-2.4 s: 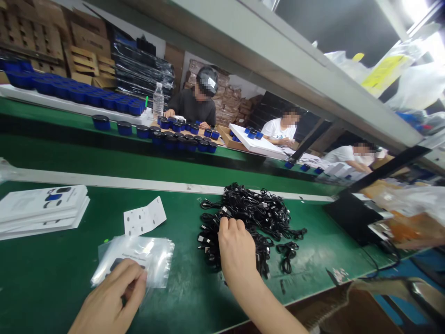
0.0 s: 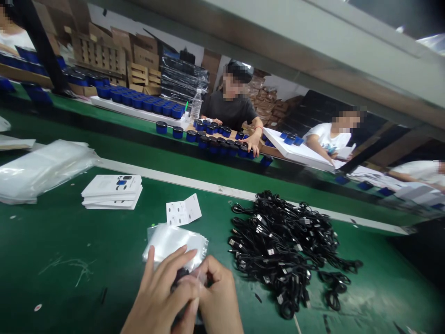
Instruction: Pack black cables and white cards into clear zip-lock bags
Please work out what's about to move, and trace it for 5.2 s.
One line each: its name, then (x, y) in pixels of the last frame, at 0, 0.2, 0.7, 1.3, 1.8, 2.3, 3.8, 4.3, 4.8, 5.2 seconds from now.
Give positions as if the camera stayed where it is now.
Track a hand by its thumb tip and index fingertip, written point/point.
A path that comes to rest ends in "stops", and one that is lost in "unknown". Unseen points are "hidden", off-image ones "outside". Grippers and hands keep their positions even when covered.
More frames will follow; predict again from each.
clear zip-lock bag with white card: (182, 276) (179, 286) (186, 286) (185, 291) (181, 290) (177, 285) hidden hidden hidden hidden
coiled black cable: (182, 276) (168, 280) (180, 284) (180, 292) (178, 302) hidden hidden hidden hidden hidden
clear zip-lock bag: hidden hidden hidden hidden hidden hidden (166, 259) (170, 258) (169, 257) (182, 256)
left hand: (187, 294)/(195, 295) (182, 281)/(184, 262) (180, 256)/(179, 271) (186, 261)/(184, 280) (173, 264)/(178, 272) (168, 258)/(174, 269) unknown
right hand: (186, 277)/(195, 284) (192, 275)/(191, 275) (209, 267)/(209, 283) (204, 265)/(203, 285) (182, 273)/(183, 292) (177, 279)/(165, 281) (182, 267)/(172, 267) (196, 274)/(195, 259) (183, 274)/(187, 288) (164, 284)/(186, 301)

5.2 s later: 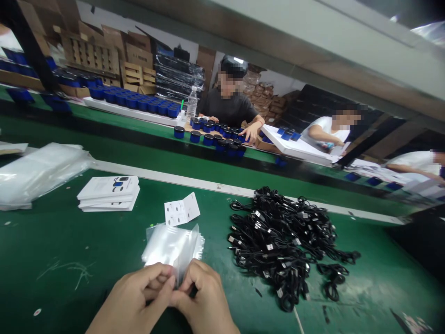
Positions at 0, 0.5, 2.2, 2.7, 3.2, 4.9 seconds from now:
clear zip-lock bag: (181, 255) (179, 274) (158, 247) (149, 226) (161, 234) (163, 244)
white folded instruction card: (182, 210) (182, 210) (191, 206) (154, 282) (168, 281) (161, 246)
left hand: (181, 278)/(179, 288) (182, 279)/(168, 305) (151, 260)/(149, 279) (142, 239)/(142, 249) (155, 246)/(152, 260) (179, 262)/(176, 269)
right hand: (164, 284)/(186, 300) (185, 281)/(182, 299) (193, 202)/(194, 210) (157, 277)/(167, 249) (181, 295)/(176, 283) (261, 228)/(253, 230)

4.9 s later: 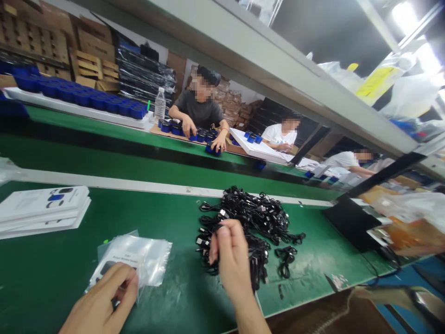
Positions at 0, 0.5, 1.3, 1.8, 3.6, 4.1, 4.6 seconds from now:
clear zip-lock bag: (120, 262) (122, 265) (138, 269) (137, 310) (149, 316) (149, 308) (139, 316)
white folded instruction card: (118, 264) (116, 266) (144, 266) (140, 313) (156, 328) (153, 315) (138, 333)
coiled black cable: (217, 243) (149, 297) (134, 269) (124, 319) (140, 325) (136, 330) (133, 328)
left hand: (140, 278)/(137, 287) (133, 294)/(140, 288) (140, 305)/(147, 307) (148, 309)/(149, 292) (137, 294)/(125, 323) unknown
right hand: (223, 227)/(215, 229) (147, 311)/(130, 296) (154, 285)/(148, 302) (152, 294)/(153, 287) (168, 282)/(167, 300) (141, 310)/(139, 306) (150, 291)/(144, 301)

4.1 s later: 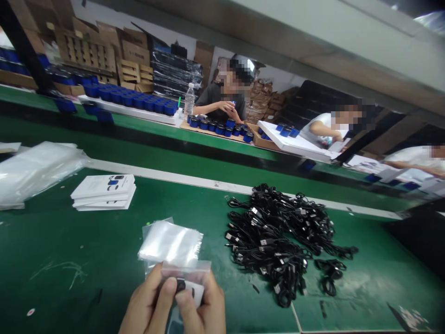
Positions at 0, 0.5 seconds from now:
clear zip-lock bag: (185, 289) (177, 294)
white folded instruction card: (189, 297) (177, 310)
right hand: (179, 290)/(176, 285) (186, 274)/(180, 281)

